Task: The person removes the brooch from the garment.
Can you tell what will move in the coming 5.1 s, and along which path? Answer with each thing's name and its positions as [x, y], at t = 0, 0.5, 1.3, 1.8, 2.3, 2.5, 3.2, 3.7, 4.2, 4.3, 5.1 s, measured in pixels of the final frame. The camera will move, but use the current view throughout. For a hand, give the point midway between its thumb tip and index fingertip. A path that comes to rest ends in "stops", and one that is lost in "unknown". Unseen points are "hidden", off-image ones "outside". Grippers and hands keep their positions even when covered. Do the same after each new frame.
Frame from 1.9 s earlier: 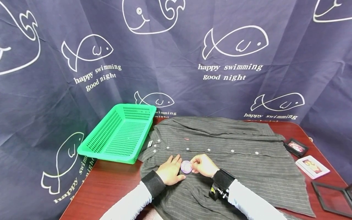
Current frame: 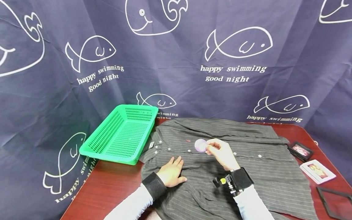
left hand: [188, 171] [190, 168] [194, 146] [196, 144] [197, 146] stops
right hand: [209, 146] [212, 146] [214, 144] [212, 146] [207, 149] [207, 150] [207, 149] [209, 140] [202, 146] stops

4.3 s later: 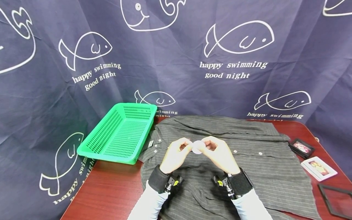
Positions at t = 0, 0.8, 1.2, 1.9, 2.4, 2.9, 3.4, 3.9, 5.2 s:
round purple brooch: [198, 147] [198, 148] [198, 148] [199, 148] [199, 148] [198, 148] [196, 148] [195, 148] [210, 147]
right hand: [202, 147] [201, 148] [201, 148] [202, 148] [202, 147] [203, 145] [208, 144] [205, 149] [219, 149]

